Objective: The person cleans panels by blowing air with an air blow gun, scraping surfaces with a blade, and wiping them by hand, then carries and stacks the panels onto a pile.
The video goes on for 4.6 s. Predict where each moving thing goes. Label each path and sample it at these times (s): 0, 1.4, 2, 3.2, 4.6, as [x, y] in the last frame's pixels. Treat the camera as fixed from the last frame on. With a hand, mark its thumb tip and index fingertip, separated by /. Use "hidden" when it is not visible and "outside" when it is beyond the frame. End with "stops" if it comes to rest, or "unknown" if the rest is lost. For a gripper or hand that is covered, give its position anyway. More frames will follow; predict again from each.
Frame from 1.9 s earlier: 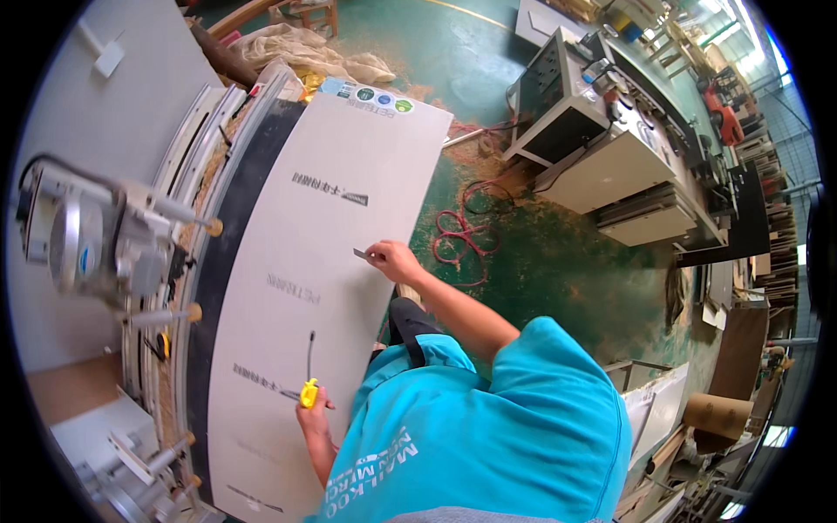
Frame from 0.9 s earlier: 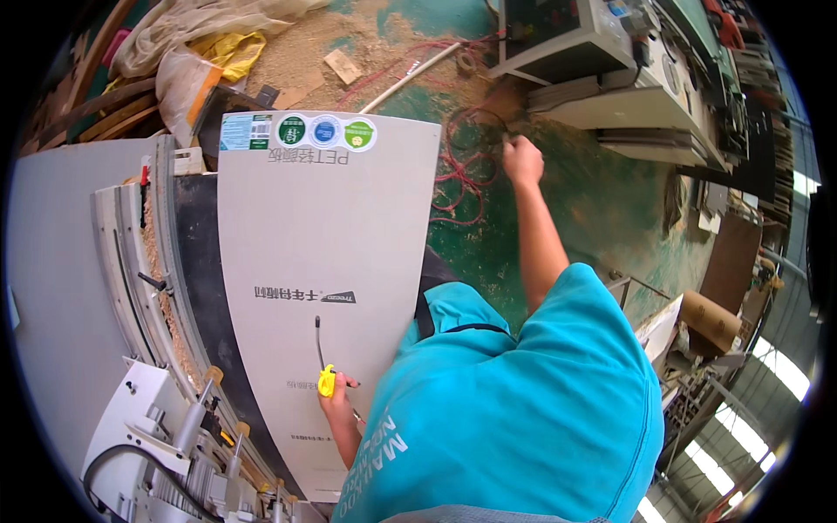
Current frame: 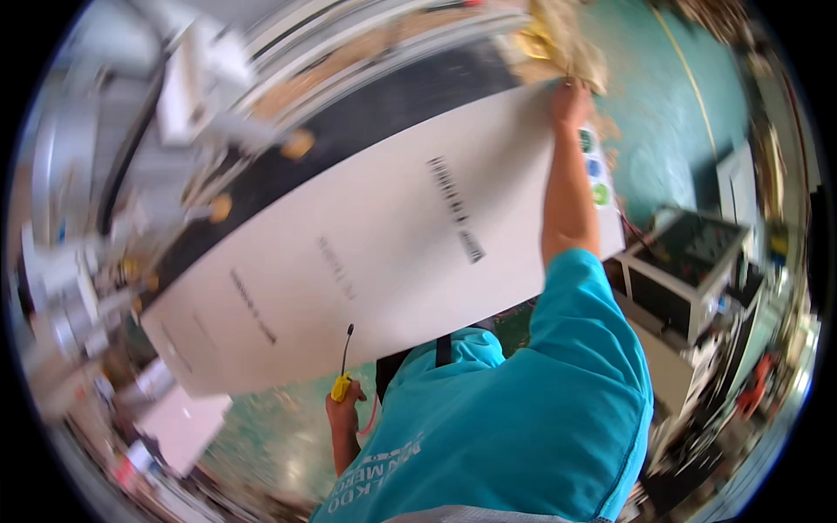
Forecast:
yellow air blow gun with pink hose: [340, 387] [303, 354] [357, 308] [327, 399] [206, 425]
small metal scraper blade: hidden [490, 91] hidden [307, 163] [152, 301]
left hand: [353, 380]/[354, 383] [320, 355]/[318, 352] [377, 309]/[376, 316] [342, 395]/[344, 399] [208, 422]/[211, 424]
right hand: [559, 84]/[561, 87] [490, 108]/[491, 108] [507, 86]/[508, 79] [315, 175]/[317, 176] [157, 307]/[157, 305]

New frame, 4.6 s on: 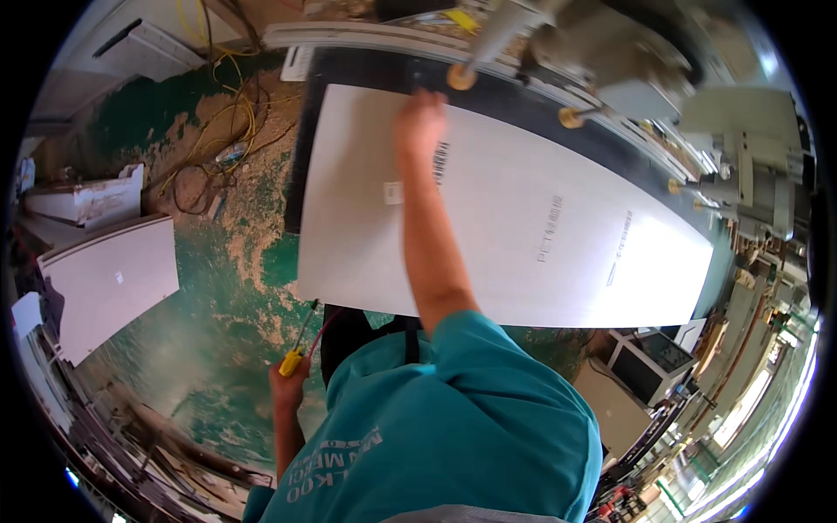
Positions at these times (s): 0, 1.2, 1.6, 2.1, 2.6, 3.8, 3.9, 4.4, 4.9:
long white panel with round stickers: [536, 229] [536, 229] [536, 229] [536, 229] [536, 229] [546, 173] [545, 174] [534, 174] [612, 191]
yellow air blow gun with pink hose: [290, 362] [275, 396] [300, 425] [264, 403] [274, 355] [589, 412] [599, 403] [643, 368] [711, 374]
small metal scraper blade: [417, 84] hidden [357, 202] [428, 237] [739, 84] hidden hidden hidden hidden
left hand: [308, 358]/[307, 361] [285, 391]/[287, 395] [311, 421]/[315, 425] [278, 402]/[280, 399] [294, 347]/[290, 320] [503, 280]/[504, 258] [524, 288]/[527, 266] [599, 297]/[621, 290] [661, 318]/[672, 302]
right hand: [415, 99]/[416, 96] [316, 189]/[320, 188] [340, 255]/[342, 255] [438, 250]/[436, 246] [656, 73]/[674, 49] [586, 421]/[589, 408] [595, 411]/[600, 398] [642, 378]/[645, 366] [709, 377]/[708, 371]

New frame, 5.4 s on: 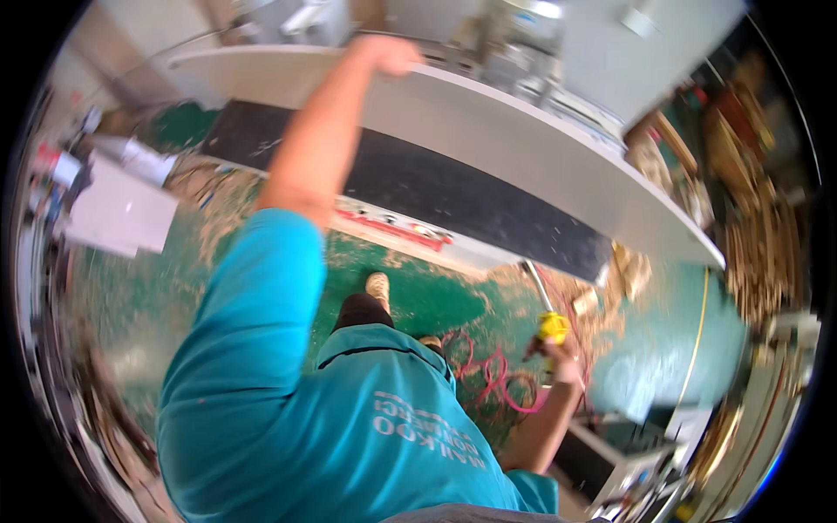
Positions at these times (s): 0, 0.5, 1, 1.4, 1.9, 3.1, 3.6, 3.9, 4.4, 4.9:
long white panel with round stickers: [451, 124] [445, 119] [428, 113] [454, 113] [463, 178] [455, 205] [386, 256] [297, 281] [176, 298] [117, 352]
yellow air blow gun with pink hose: [552, 328] [472, 296] [305, 147] [447, 263] [489, 410] hidden [437, 416] [437, 416] hidden hidden
left hand: [398, 72]/[416, 72] [376, 51]/[372, 47] [386, 55]/[374, 59] [371, 44]/[324, 33] [322, 112]/[332, 116] [401, 255]/[406, 262] [370, 319]/[379, 315] [287, 348]/[296, 342] [176, 359]/[183, 351] [134, 387]/[140, 382]
right hand: [548, 336]/[544, 324] [459, 302]/[458, 293] [300, 155]/[315, 139] [439, 272]/[443, 268] [482, 411]/[488, 404] [606, 183]/[613, 186] [575, 195]/[585, 199] [475, 202]/[492, 196] [255, 192]/[274, 181] [101, 272]/[109, 267]

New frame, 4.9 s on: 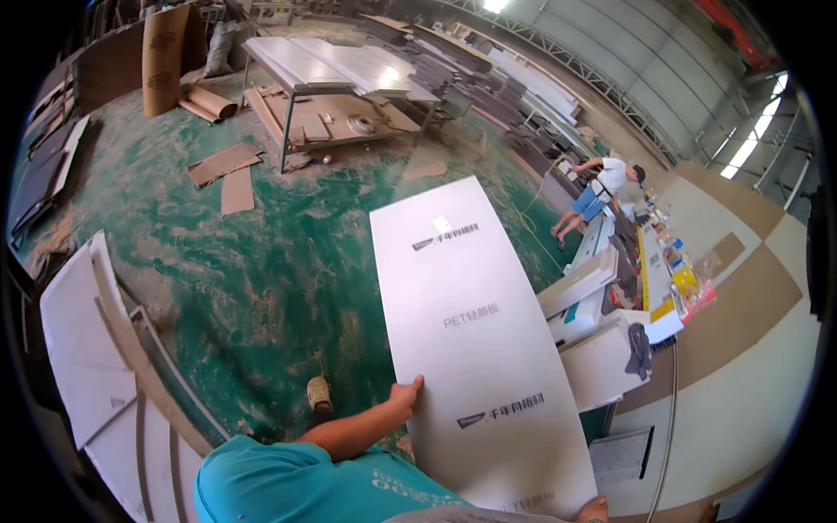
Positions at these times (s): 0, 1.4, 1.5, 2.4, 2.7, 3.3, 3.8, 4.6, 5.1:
long white panel with round stickers: [487, 379] [437, 121] [435, 117] [400, 83] [386, 77] [372, 69] [368, 53] [363, 58] [355, 54]
left hand: [422, 374]/[417, 380] [399, 89]/[394, 98] [398, 84]/[394, 92] [374, 42]/[377, 47] [358, 36]/[361, 40] [367, 49]/[376, 49] [365, 43]/[373, 41] [364, 55]/[360, 56] [336, 63]/[330, 63]
right hand: [601, 493]/[594, 508] [503, 127]/[504, 138] [498, 119]/[499, 129] [450, 68]/[454, 75] [431, 61]/[434, 68] [399, 43]/[404, 49] [414, 53]/[406, 53] [394, 55]/[394, 57] [349, 58]/[353, 57]

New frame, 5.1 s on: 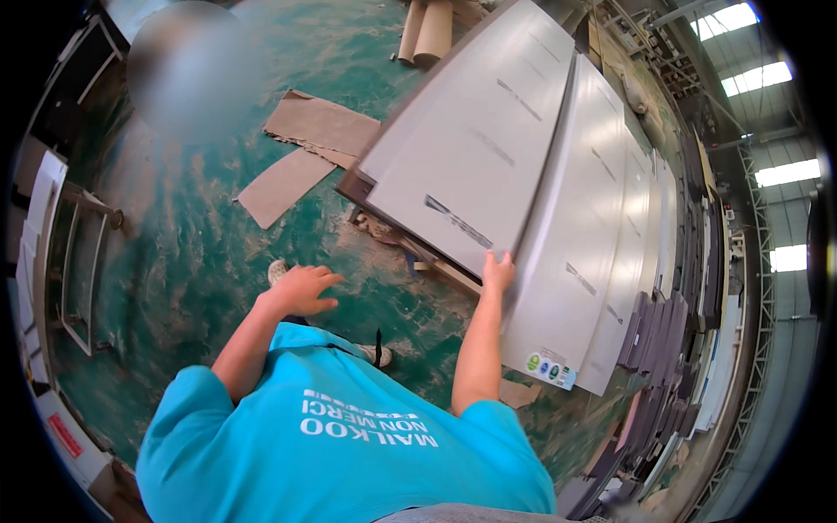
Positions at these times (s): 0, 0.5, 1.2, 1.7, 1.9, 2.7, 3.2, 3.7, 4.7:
long white panel with black logos: [484, 137] [452, 108] [428, 139] [389, 148] [372, 166] [203, 439] [157, 492] [122, 492] hidden
left hand: [334, 305]/[342, 278] [370, 101]/[359, 101] [333, 101]/[333, 107] [411, 38]/[413, 50] [405, 40]/[404, 53] [334, 423]/[327, 415] outside outside unknown
right hand: [489, 250]/[506, 251] [436, 209]/[460, 214] [405, 378]/[392, 390] [402, 264]/[381, 281] [360, 319]/[340, 326] [125, 461]/[126, 449] [73, 442]/[75, 433] unknown

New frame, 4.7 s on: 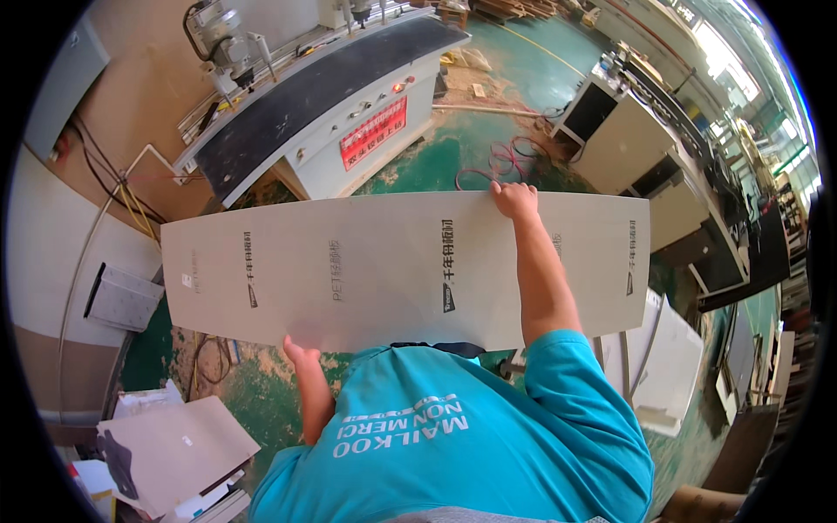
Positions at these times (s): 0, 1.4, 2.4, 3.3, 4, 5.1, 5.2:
long white panel with black logos: [405, 268] [364, 60] [435, 18] [435, 18] [435, 18] [416, 40] [416, 40]
yellow air blow gun with pink hose: hidden hidden [541, 140] [547, 186] [525, 55] [529, 30] [530, 32]
left hand: [288, 327]/[299, 311] [326, 108]/[317, 117] [441, 44]/[439, 31] [460, 29]/[466, 20] [450, 33]/[445, 31] [437, 51]/[434, 62] [437, 49]/[435, 64]
right hand: [494, 183]/[503, 193] [376, 29]/[379, 32] [482, 155]/[481, 164] [531, 203]/[533, 209] [512, 79]/[509, 87] [531, 31]/[531, 34] [531, 31]/[531, 33]

